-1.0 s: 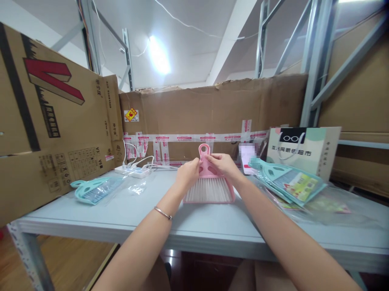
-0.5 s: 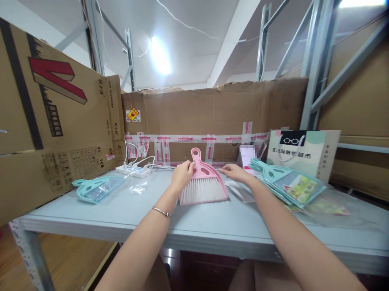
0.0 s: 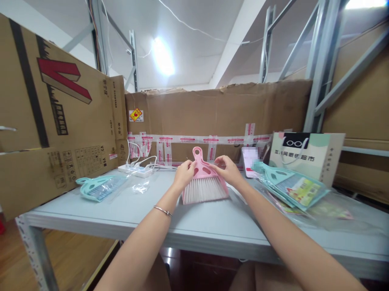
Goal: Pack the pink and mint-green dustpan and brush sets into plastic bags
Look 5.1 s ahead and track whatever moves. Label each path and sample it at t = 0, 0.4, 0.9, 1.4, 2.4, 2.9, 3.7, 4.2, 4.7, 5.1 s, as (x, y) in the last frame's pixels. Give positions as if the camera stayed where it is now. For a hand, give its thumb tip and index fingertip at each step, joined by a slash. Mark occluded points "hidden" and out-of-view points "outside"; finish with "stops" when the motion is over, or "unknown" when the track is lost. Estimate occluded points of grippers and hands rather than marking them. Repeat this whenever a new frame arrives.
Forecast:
pink dustpan: (205, 180) (198, 177) (195, 184) (190, 182) (196, 180) (201, 182) (200, 180) stops
left hand: (195, 162)/(196, 169) (199, 159)/(202, 157) (201, 158)/(201, 152) (197, 156)/(198, 153) (198, 160)/(200, 155) (197, 160)/(200, 157) (195, 156)/(198, 159) (194, 158)/(195, 160) unknown
right hand: (209, 165)/(213, 164) (199, 176)/(203, 174) (196, 177)/(201, 173) (199, 170)/(206, 170) (198, 167)/(205, 162) (198, 159)/(198, 162) (196, 159)/(192, 160) (200, 159)/(195, 157) stops

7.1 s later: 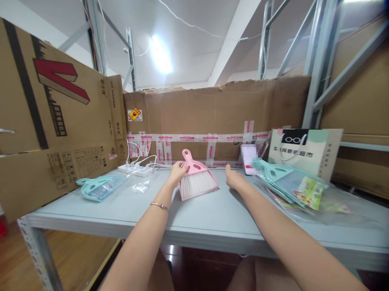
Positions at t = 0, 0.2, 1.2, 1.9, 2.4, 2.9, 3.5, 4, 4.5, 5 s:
pink hand brush with white bristles: (195, 175) (195, 174) (197, 171) (201, 155) (202, 158) (202, 161) (205, 154) (213, 158) (215, 156) (211, 162)
pink dustpan: (198, 178) (197, 177) (199, 176) (203, 158) (204, 162) (204, 166) (207, 160) (214, 163) (216, 161) (213, 167)
green printed label card with white back: (230, 180) (228, 177) (203, 185) (209, 166) (210, 168) (211, 167) (217, 162) (224, 163) (225, 161) (222, 165)
clear plastic bag: (142, 185) (142, 185) (142, 185) (142, 185) (140, 176) (146, 172) (163, 153) (182, 164) (179, 179) (173, 180)
left hand: (189, 168)/(189, 165) (191, 167)/(188, 167) (203, 176)/(201, 170) (198, 162)/(192, 155) (143, 176)/(144, 177) (147, 171)/(150, 173) (161, 153)/(159, 153) (168, 167)/(170, 170) (189, 182)/(188, 183) (179, 191)/(174, 184)
right hand: (229, 180)/(226, 168) (218, 168)/(219, 165) (199, 178)/(200, 175) (205, 163)/(206, 159) (207, 164)/(208, 159) (207, 165)/(206, 160) (214, 160)/(212, 155) (220, 162)/(218, 156) (221, 161)/(221, 155) (219, 164)/(218, 159)

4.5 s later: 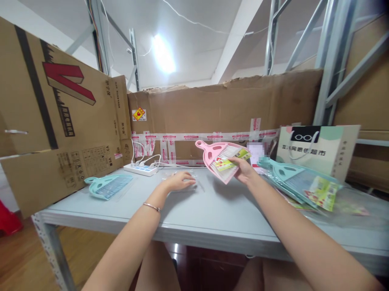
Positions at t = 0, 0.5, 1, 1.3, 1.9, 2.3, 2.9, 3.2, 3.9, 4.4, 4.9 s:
pink hand brush with white bristles: (219, 155) (216, 161) (213, 165) (213, 167) (204, 175) (202, 166) (199, 170) (210, 153) (200, 165) (199, 162) (197, 162)
pink dustpan: (221, 160) (218, 166) (215, 170) (215, 171) (206, 179) (205, 170) (201, 175) (212, 158) (202, 169) (201, 166) (200, 166)
green printed label card with white back: (230, 160) (228, 164) (224, 169) (225, 169) (214, 178) (215, 169) (212, 175) (220, 162) (212, 167) (213, 168) (209, 170)
clear plastic bag: (184, 178) (178, 179) (179, 180) (179, 180) (176, 171) (176, 159) (184, 160) (180, 150) (189, 160) (189, 157) (190, 155)
left hand: (194, 181)/(192, 183) (183, 190)/(178, 183) (178, 189)/(176, 187) (172, 182)/(174, 183) (182, 168)/(183, 170) (162, 151)/(157, 140) (179, 159)/(177, 153) (161, 152)/(159, 154) (202, 176)/(200, 168) (201, 172)/(197, 164) (201, 171)/(194, 161)
right hand: (226, 160)/(226, 154) (224, 163)/(223, 158) (220, 166)/(218, 161) (220, 167)/(217, 162) (210, 173)/(208, 167) (211, 166)/(209, 160) (208, 172)/(207, 167) (217, 159)/(218, 151) (204, 167)/(205, 162) (210, 164)/(210, 160) (205, 166)/(206, 162)

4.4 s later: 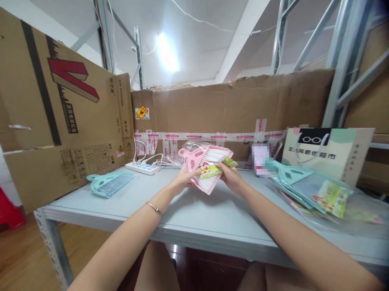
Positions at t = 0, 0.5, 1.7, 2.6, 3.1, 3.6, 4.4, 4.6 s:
pink hand brush with white bristles: (202, 162) (200, 162) (202, 165) (203, 167) (203, 167) (205, 160) (201, 155) (201, 150)
pink dustpan: (204, 166) (203, 166) (204, 171) (203, 172) (203, 170) (206, 164) (201, 159) (202, 155)
green printed label card with white back: (216, 168) (213, 170) (209, 175) (207, 170) (207, 168) (208, 162) (204, 160) (206, 159)
clear plastic bag: (192, 157) (194, 155) (203, 163) (204, 168) (204, 167) (206, 162) (202, 156) (202, 153)
left hand: (204, 172)/(200, 164) (205, 171)/(197, 161) (203, 175)/(192, 162) (195, 173)/(190, 172) (192, 174)/(190, 173) (200, 182)/(194, 160) (190, 164)/(185, 168) (190, 168)/(187, 163)
right hand: (214, 164)/(213, 160) (209, 166)/(210, 162) (210, 170)/(212, 170) (215, 174)/(213, 171) (215, 173)/(214, 170) (221, 167)/(223, 169) (213, 166)/(214, 157) (218, 163)/(222, 154)

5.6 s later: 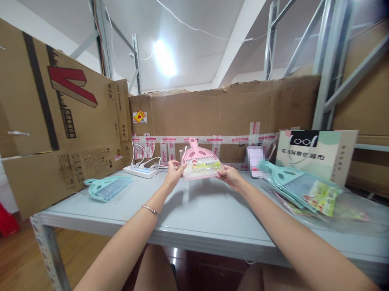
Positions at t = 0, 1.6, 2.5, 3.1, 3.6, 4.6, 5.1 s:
pink hand brush with white bristles: (199, 158) (224, 153) (193, 168) (197, 171) (224, 156) (209, 186) (198, 186)
pink dustpan: (201, 162) (225, 158) (194, 173) (196, 178) (176, 164) (175, 175) (174, 177)
green printed label card with white back: (205, 166) (221, 162) (220, 187) (220, 187) (220, 187) (226, 185) (222, 186)
clear plastic bag: (198, 162) (151, 169) stops
left hand: (185, 165)/(179, 164) (192, 177)/(190, 181) (192, 169)/(188, 167) (198, 176)/(194, 161) (166, 153)/(164, 157) (186, 183)/(189, 177) (204, 200)/(198, 198)
right hand: (216, 172)/(215, 168) (235, 162)/(240, 160) (211, 165)/(223, 157) (196, 172)/(196, 165) (219, 158)/(219, 155) (221, 187)/(219, 177) (228, 191)/(224, 185)

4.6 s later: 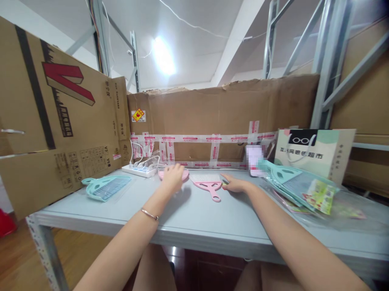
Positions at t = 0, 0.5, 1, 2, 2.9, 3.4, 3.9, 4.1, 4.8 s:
pink hand brush with white bristles: (208, 185) (197, 185) (204, 184) stops
mint-green dustpan and brush set in clear bag: (295, 181) (295, 181) (295, 181) (227, 169) (204, 172) (199, 167) (204, 166) (207, 166) (210, 167)
green printed label card: (319, 196) (319, 196) (319, 196) (257, 181) (235, 191) (234, 174) (242, 192) stops
left hand: (186, 182)/(188, 176) (203, 199)/(197, 197) (209, 199)/(210, 197) (203, 173)/(200, 168) (179, 162)/(180, 162) (174, 161)/(175, 161) (179, 158)/(178, 160) (186, 160)/(181, 160) (191, 164)/(186, 159)
right hand: (220, 186)/(218, 176) (227, 190)/(223, 184) unknown

